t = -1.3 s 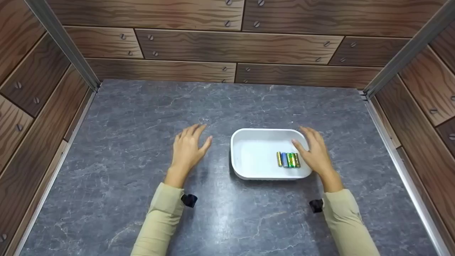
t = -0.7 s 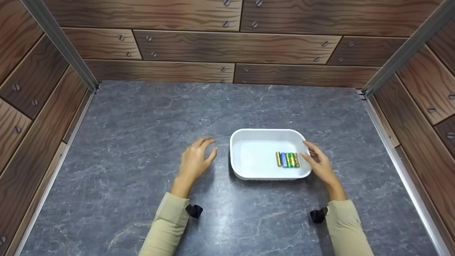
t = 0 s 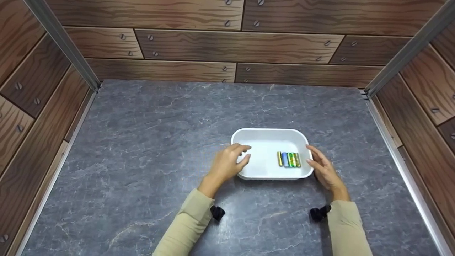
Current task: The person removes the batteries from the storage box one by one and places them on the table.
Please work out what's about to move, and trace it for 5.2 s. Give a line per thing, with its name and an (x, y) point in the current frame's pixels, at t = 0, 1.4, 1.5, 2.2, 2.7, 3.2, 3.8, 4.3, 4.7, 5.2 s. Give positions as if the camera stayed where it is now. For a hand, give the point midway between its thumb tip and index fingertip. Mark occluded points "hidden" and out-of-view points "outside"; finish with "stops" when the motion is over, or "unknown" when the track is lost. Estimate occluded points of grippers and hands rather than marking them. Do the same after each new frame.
gold and black battery: (279, 159) (279, 159) (279, 159) (280, 159) (280, 158) (283, 154) (283, 151) (278, 150) (273, 149) (264, 148)
left hand: (256, 154) (286, 160) (286, 160) (286, 162) (287, 162) (290, 158) (289, 155) (286, 153) (280, 154) (273, 152)

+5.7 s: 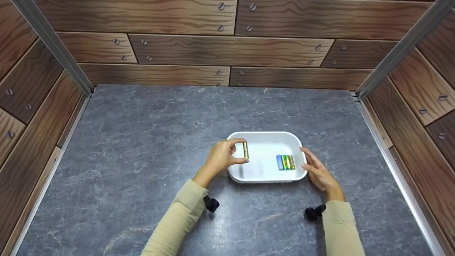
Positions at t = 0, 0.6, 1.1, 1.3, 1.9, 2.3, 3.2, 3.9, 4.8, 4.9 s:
gold and black battery: (246, 150) (228, 150) (218, 153) (216, 155) (212, 158) stops
left hand: (254, 154) (237, 154) (227, 156) (225, 157) (222, 161) (220, 162) (220, 162) (224, 154) (256, 159) (259, 160)

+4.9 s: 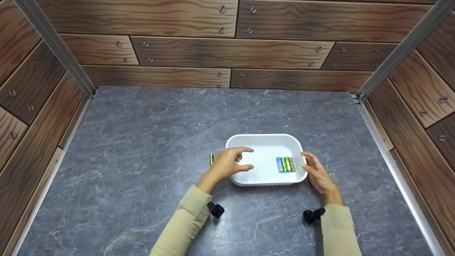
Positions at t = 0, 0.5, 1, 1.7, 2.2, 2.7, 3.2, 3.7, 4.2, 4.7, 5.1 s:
blue battery: (279, 164) (279, 164) (279, 164) (279, 164) (279, 164) (280, 163) (278, 163) (276, 160) (267, 158) (257, 156) (251, 155)
left hand: (259, 162) (268, 165) (278, 167) (283, 165) (285, 167) (285, 168) (284, 167) (282, 164) (273, 162) (264, 160) (258, 160)

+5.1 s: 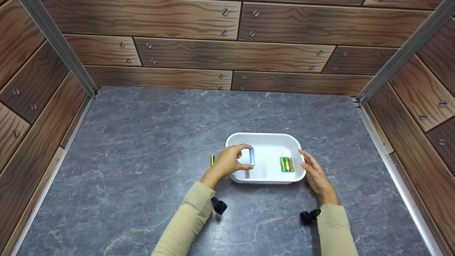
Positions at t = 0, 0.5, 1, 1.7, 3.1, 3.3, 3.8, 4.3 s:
blue battery: (252, 156) (240, 156) (232, 158) (218, 158) (208, 162) stops
left hand: (259, 161) (248, 160) (240, 162) (227, 161) (216, 166) stops

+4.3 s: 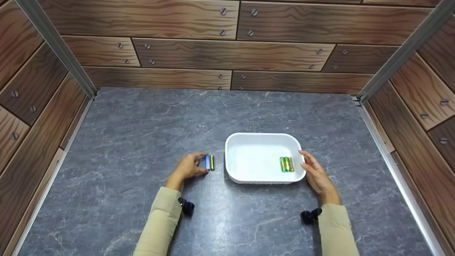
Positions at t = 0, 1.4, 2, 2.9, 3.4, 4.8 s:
left hand: (215, 165) (252, 163) (272, 169) (278, 166) stops

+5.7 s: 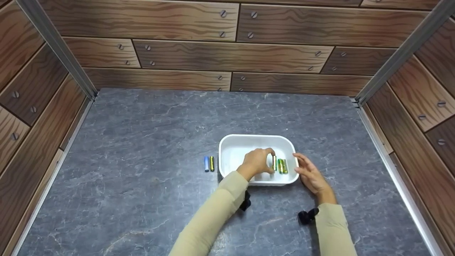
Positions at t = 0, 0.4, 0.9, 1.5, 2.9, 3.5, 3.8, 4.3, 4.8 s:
green and gold battery: (274, 163) (273, 161) (266, 158) (257, 155) (224, 159) (215, 158) (211, 160) (203, 162) (202, 163)
left hand: (279, 167) (278, 165) (272, 161) (263, 159) (232, 163) (224, 162) (219, 164) (212, 166) (210, 166)

